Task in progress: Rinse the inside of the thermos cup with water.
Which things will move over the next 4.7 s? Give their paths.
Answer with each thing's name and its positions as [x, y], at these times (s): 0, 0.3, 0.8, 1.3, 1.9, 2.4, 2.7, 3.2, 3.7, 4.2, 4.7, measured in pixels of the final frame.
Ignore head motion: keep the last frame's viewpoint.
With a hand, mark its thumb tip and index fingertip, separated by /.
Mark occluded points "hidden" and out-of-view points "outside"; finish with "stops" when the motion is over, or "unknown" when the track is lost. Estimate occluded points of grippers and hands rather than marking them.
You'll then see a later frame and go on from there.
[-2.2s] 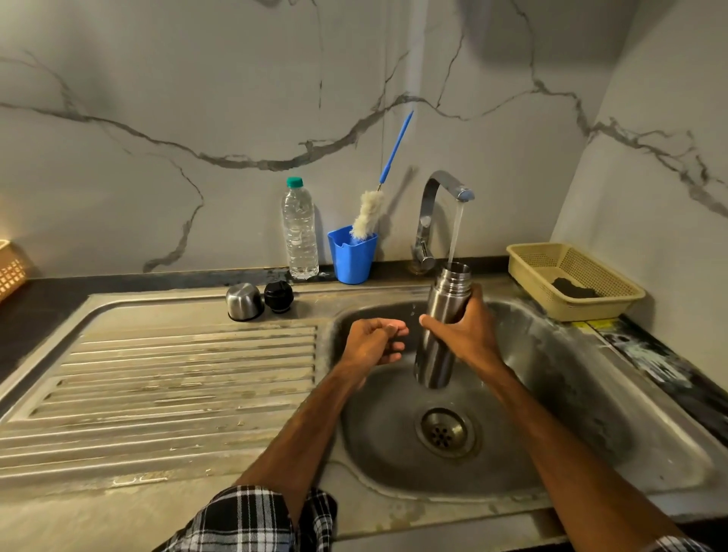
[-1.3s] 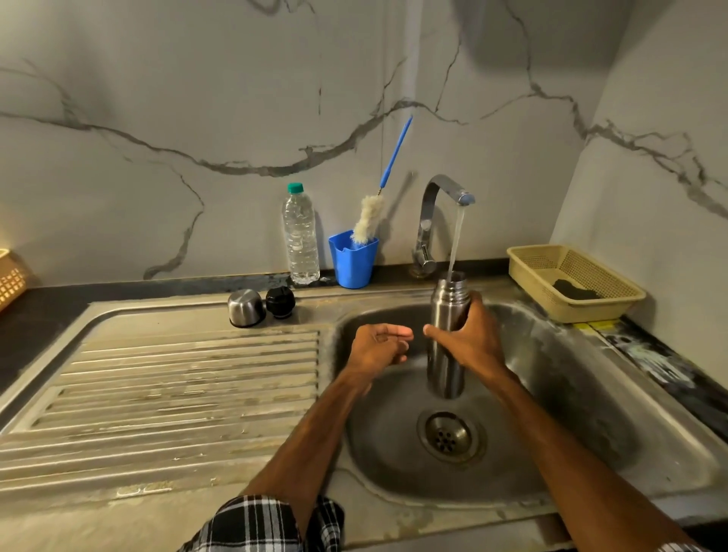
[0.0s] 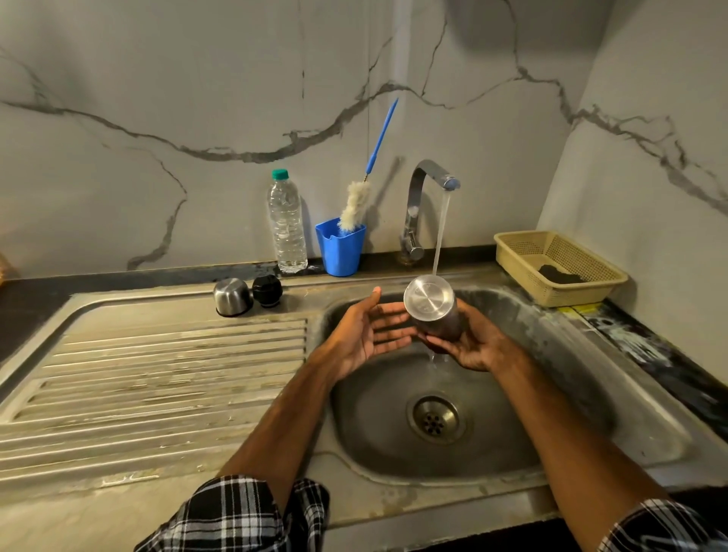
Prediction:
stainless steel thermos: [436, 310] [434, 312] [429, 349] [424, 334] [429, 335] [432, 329] [426, 340] [436, 307] [443, 300] [440, 316] [419, 296]
left hand: [382, 291]/[406, 309] [381, 291]/[404, 309] [377, 308]/[384, 310] [380, 314]/[387, 310] [385, 317]/[389, 311] [384, 318]/[391, 313] [383, 319]/[391, 314] [390, 314]/[401, 319] [392, 312]/[402, 320] [427, 349]/[403, 325] [373, 288]/[369, 286]
right hand: [440, 303]/[430, 321] [438, 300]/[431, 315] [407, 336]/[448, 273] [403, 323]/[445, 272] [403, 325]/[443, 275] [407, 319]/[449, 271] [406, 327]/[440, 286] [444, 297]/[438, 309] [453, 294]/[446, 311] [448, 284]/[477, 279] [454, 307]/[451, 302]

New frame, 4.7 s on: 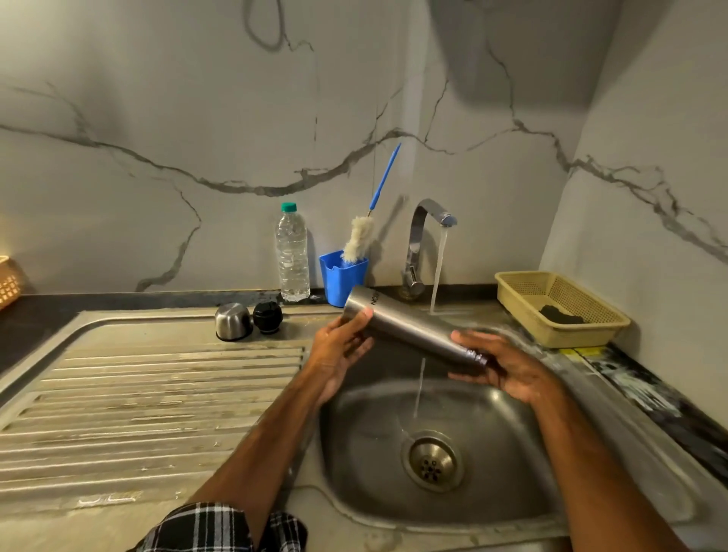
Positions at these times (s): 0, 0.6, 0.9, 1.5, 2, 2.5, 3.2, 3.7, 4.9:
stainless steel thermos: [415, 328] [412, 351] [420, 345] [416, 365] [428, 369] [433, 363] [432, 353] [429, 356] [439, 354]
left hand: [370, 317]/[367, 316] [390, 304]/[395, 315] [411, 315]/[415, 326] [412, 327]/[414, 343] [418, 334]/[431, 347] [425, 332]/[436, 343] [419, 322]/[434, 333] [419, 332]/[437, 337] [430, 335]/[433, 321]
right hand: [450, 340]/[449, 336] [401, 359]/[416, 343] [409, 352]/[424, 334] [403, 360]/[420, 357] [425, 331]/[433, 315] [435, 287]/[433, 289] [428, 286]/[438, 265] [413, 319]/[420, 286] [412, 328]/[426, 292]

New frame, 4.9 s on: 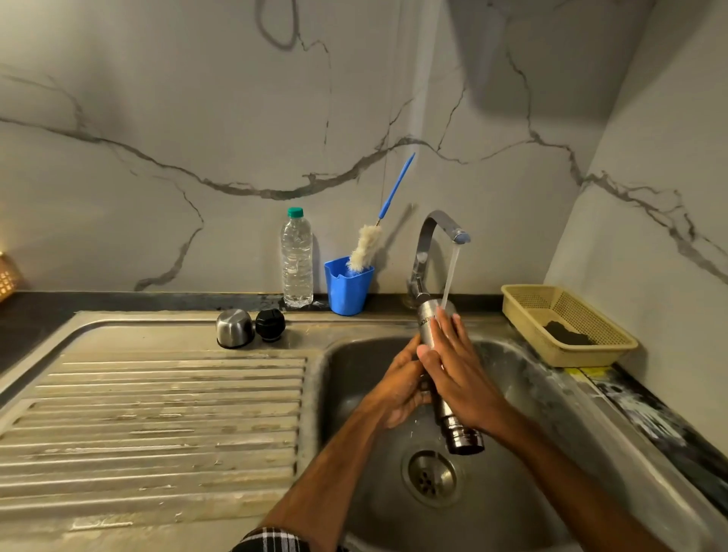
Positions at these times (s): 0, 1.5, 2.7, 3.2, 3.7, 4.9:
stainless steel thermos: [446, 373] [439, 358] [433, 358] [434, 356] [440, 364] [443, 366]
left hand: [437, 353]/[440, 338] [428, 342]/[420, 326] [430, 344]/[415, 319] [431, 341]/[414, 318] [446, 352]/[437, 340] [435, 351]/[438, 329]
right hand: [421, 347]/[435, 309] [425, 389]/[458, 336] [415, 357]/[436, 312] [428, 336]/[438, 318] [421, 390]/[457, 335] [422, 323]/[431, 288]

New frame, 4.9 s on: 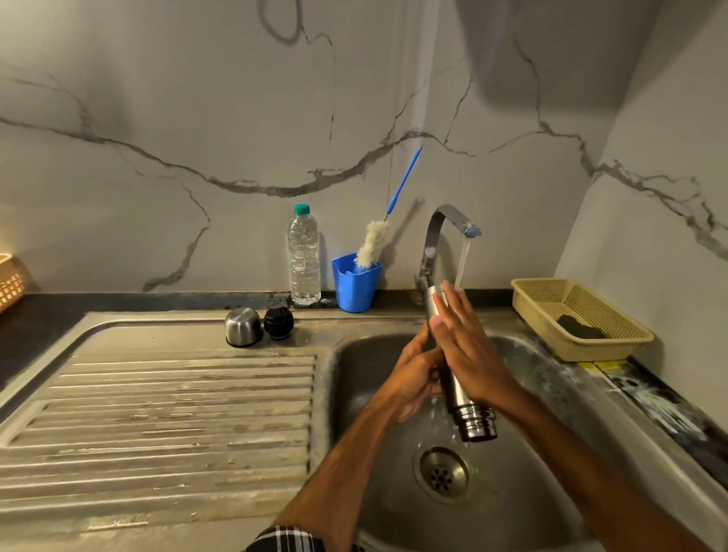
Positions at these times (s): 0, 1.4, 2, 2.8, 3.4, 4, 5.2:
stainless steel thermos: [455, 362] [449, 355] [447, 353] [445, 343] [442, 353] [446, 360] [431, 347]
left hand: [447, 347]/[448, 325] [442, 349]/[442, 328] [448, 342]/[431, 322] [437, 336]/[436, 325] [438, 337]/[430, 322] [445, 344]/[426, 320] [457, 369]/[424, 337]
right hand: [434, 319]/[442, 283] [430, 337]/[444, 298] [444, 363]/[464, 322] [434, 369]/[460, 321] [428, 369]/[451, 321] [448, 342]/[452, 324] [445, 302]/[438, 283]

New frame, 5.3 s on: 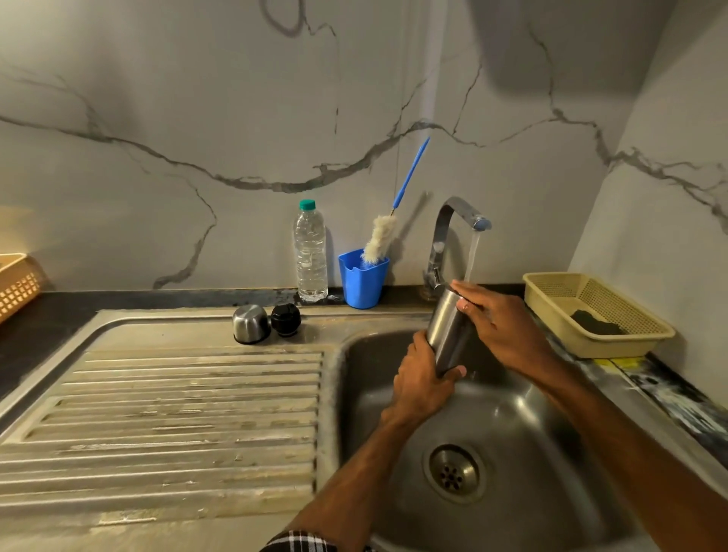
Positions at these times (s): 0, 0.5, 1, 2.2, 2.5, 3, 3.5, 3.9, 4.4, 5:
stainless steel thermos: [442, 345] [453, 344] [459, 320] [478, 374] [483, 360] [495, 377] [486, 374] [484, 364] [491, 371] [495, 358]
left hand: [465, 369]/[432, 335] [478, 364]/[445, 329] [468, 373]/[443, 337] [449, 336]/[424, 326] [458, 334]/[440, 335] [487, 315]/[453, 325] [471, 321]/[438, 333] [469, 311]/[435, 329] [476, 308]/[450, 319] [453, 312]/[447, 318]
right hand: [460, 304]/[454, 282] [436, 300]/[454, 276] [444, 271]/[457, 251] [454, 403]/[470, 356] [471, 394]/[485, 339] [482, 403]/[496, 359] [473, 400]/[490, 354] [471, 389]/[482, 339] [474, 388]/[486, 344] [487, 387]/[495, 332]

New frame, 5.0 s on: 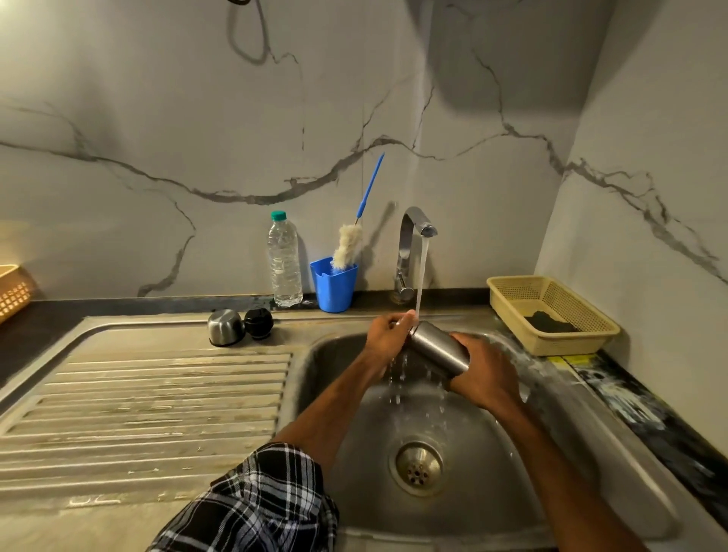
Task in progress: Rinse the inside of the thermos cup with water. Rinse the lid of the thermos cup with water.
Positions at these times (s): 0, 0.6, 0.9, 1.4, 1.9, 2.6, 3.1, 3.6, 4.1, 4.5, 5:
stainless steel thermos: [450, 356] [453, 358] [454, 357] [447, 365] [415, 339] [391, 302] [363, 293] [345, 323] [348, 306] [320, 291] [280, 277]
left hand: [412, 313]/[409, 320] [402, 305]/[399, 273] [407, 305]/[407, 273] [424, 378]/[419, 329] [400, 384]/[380, 339] [384, 358]/[364, 320] [296, 346]/[299, 331] [283, 345]/[285, 331] [269, 358]/[283, 336] [263, 355]/[272, 336] [249, 352]/[256, 336]
right hand: [441, 384]/[451, 332] [439, 386]/[450, 338] [441, 386]/[448, 340] [438, 386]/[432, 336] [437, 368]/[416, 305] [363, 308]/[404, 274] [335, 305]/[374, 266] [317, 336]/[355, 291] [316, 332]/[363, 287] [290, 308]/[331, 270] [257, 287]/[292, 251]

